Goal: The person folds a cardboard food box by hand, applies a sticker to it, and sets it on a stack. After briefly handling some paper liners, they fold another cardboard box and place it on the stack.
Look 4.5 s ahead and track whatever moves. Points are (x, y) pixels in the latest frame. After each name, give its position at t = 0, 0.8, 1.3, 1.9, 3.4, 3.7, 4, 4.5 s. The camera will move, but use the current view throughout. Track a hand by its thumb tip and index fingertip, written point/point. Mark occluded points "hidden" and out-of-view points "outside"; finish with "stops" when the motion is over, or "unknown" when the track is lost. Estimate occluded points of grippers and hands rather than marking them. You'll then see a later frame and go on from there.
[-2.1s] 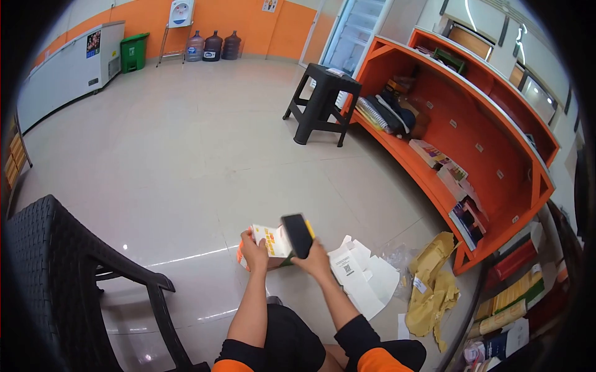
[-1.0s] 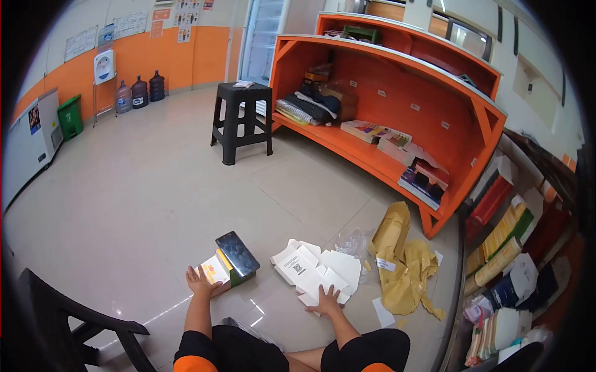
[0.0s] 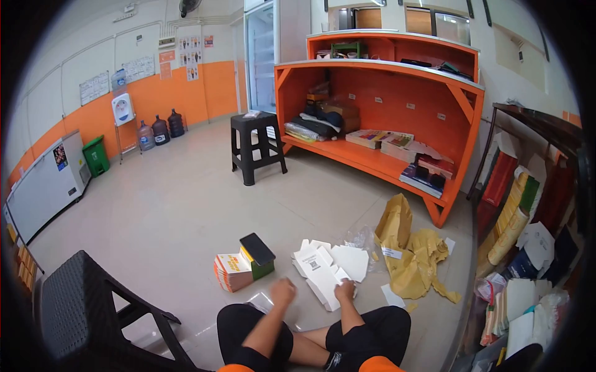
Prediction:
printed cardboard food box: (321, 275) (319, 269) (319, 268) (325, 206) (313, 225) stops
right hand: (337, 287)/(341, 282) (346, 283)/(352, 279) (345, 277)/(347, 278) (366, 219)/(370, 212) (332, 245)/(332, 240) (332, 244)/(333, 241) (331, 248)/(332, 244) (329, 250)/(329, 247)

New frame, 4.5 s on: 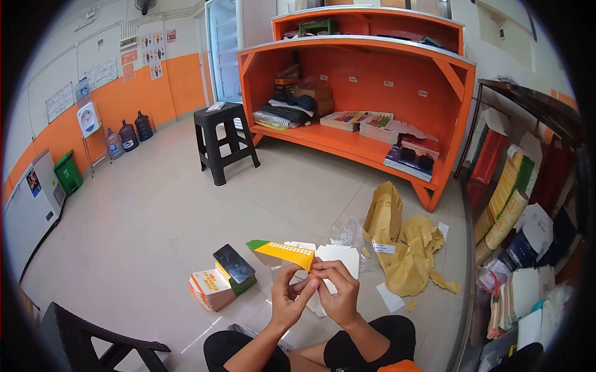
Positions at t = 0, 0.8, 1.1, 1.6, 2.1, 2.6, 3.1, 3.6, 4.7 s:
printed cardboard food box: (288, 262) (313, 303) (314, 288) (314, 251) (296, 237) (311, 228) (279, 212) (253, 239) (278, 270)
left hand: (313, 281)/(303, 266) (281, 320)/(283, 314) (305, 301)/(299, 297) (305, 281)/(298, 283) (309, 284)/(313, 279) (309, 283)/(311, 274) (305, 283)/(306, 271) (301, 281)/(299, 274) (288, 272)/(288, 271)
right hand: (315, 277)/(314, 274) (355, 261)/(334, 270) (320, 280)/(325, 287) (322, 271)/(320, 266) (318, 279)/(318, 249) (316, 275)/(323, 256) (313, 278)/(315, 274) (302, 287)/(309, 269) (317, 283)/(318, 276)

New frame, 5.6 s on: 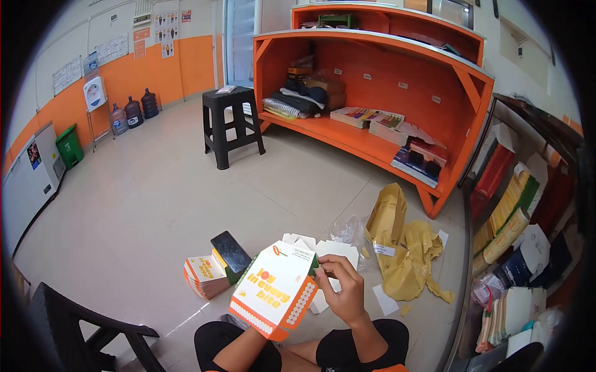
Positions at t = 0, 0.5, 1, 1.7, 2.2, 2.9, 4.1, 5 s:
printed cardboard food box: (277, 286) (275, 292) (271, 261) (261, 269) (309, 290) (286, 268) (292, 281) (289, 265)
right hand: (320, 272)/(322, 269) (320, 275)/(321, 272) (315, 276)/(316, 272) (326, 271)/(330, 254) (338, 273)/(342, 261) (318, 271)/(321, 269) (314, 269)/(317, 269) (312, 270)/(315, 266)

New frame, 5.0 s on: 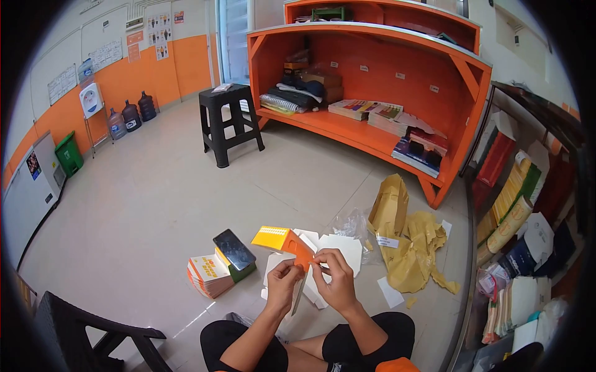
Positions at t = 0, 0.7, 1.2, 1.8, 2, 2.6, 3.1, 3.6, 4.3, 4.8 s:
printed cardboard food box: (292, 260) (286, 253) (294, 265) (283, 255) (286, 265) (293, 267) (310, 248) (309, 245) (303, 287) (305, 292)
left hand: (299, 265)/(301, 262) (301, 268)/(298, 263) (309, 271)/(307, 260) (306, 268)/(304, 257) (284, 258)/(289, 254) (259, 253)/(277, 242) (289, 261)/(292, 250) (306, 266)/(304, 259) (257, 244)/(284, 243) (279, 254)/(294, 258)
right hand: (315, 265)/(317, 261) (313, 268)/(314, 263) (317, 264)/(319, 260) (314, 269)/(310, 263) (320, 266)/(315, 255) (317, 279)/(315, 259) (324, 255)/(325, 246) (331, 253)/(334, 243) (320, 266)/(317, 246) (325, 254)/(329, 245)

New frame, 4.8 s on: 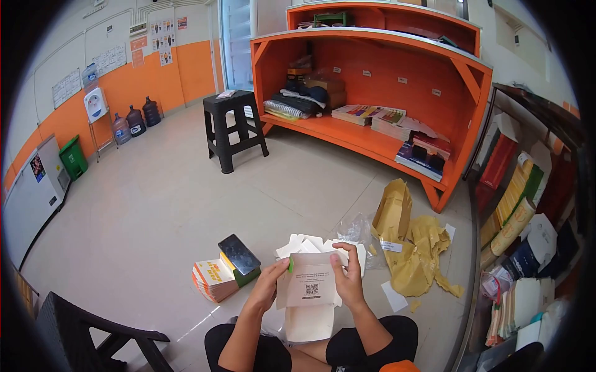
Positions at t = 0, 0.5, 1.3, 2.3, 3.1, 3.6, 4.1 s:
printed cardboard food box: (309, 296) (305, 298) (296, 291) (294, 270) (287, 279) (285, 268) (290, 255)
left hand: (284, 258)/(298, 262) (289, 261)/(301, 264) (261, 250)/(269, 253) (300, 266)/(302, 263) (306, 276)/(306, 270) (310, 278)/(309, 266) (307, 286)/(310, 284)
right hand: (329, 259)/(332, 249) (323, 267)/(326, 265) (320, 267)/(322, 265) (317, 267)/(319, 261) (313, 270)/(314, 269) (313, 271)/(314, 271) (329, 259)/(338, 244)

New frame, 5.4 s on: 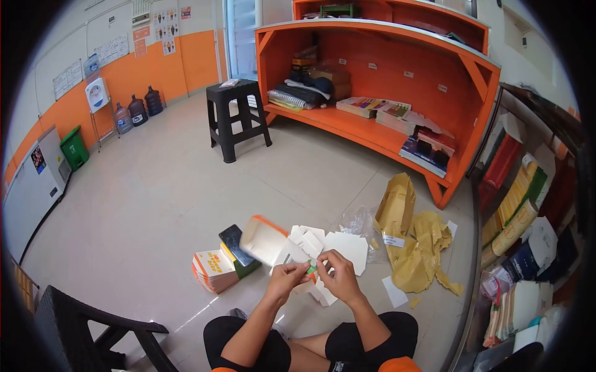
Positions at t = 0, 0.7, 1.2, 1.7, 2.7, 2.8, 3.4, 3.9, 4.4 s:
printed cardboard food box: (279, 248) (279, 246) (274, 246) (308, 255) (308, 287) (313, 285) (309, 250) (309, 261) (305, 244)
left hand: (307, 266)/(310, 268) (312, 267)/(315, 262) (310, 266)/(310, 260) (288, 253)/(296, 256) (300, 257)/(301, 255) (302, 258)/(302, 256) (298, 258)/(297, 267) (280, 282)/(260, 283) (280, 253)/(277, 243)
right hand: (319, 263)/(321, 262) (323, 260)/(325, 260) (316, 267)/(317, 264) (313, 274)/(313, 251) (329, 260)/(327, 253) (329, 256)/(328, 252) (325, 257)/(331, 265) (360, 237)/(338, 236) (319, 262)/(337, 239)

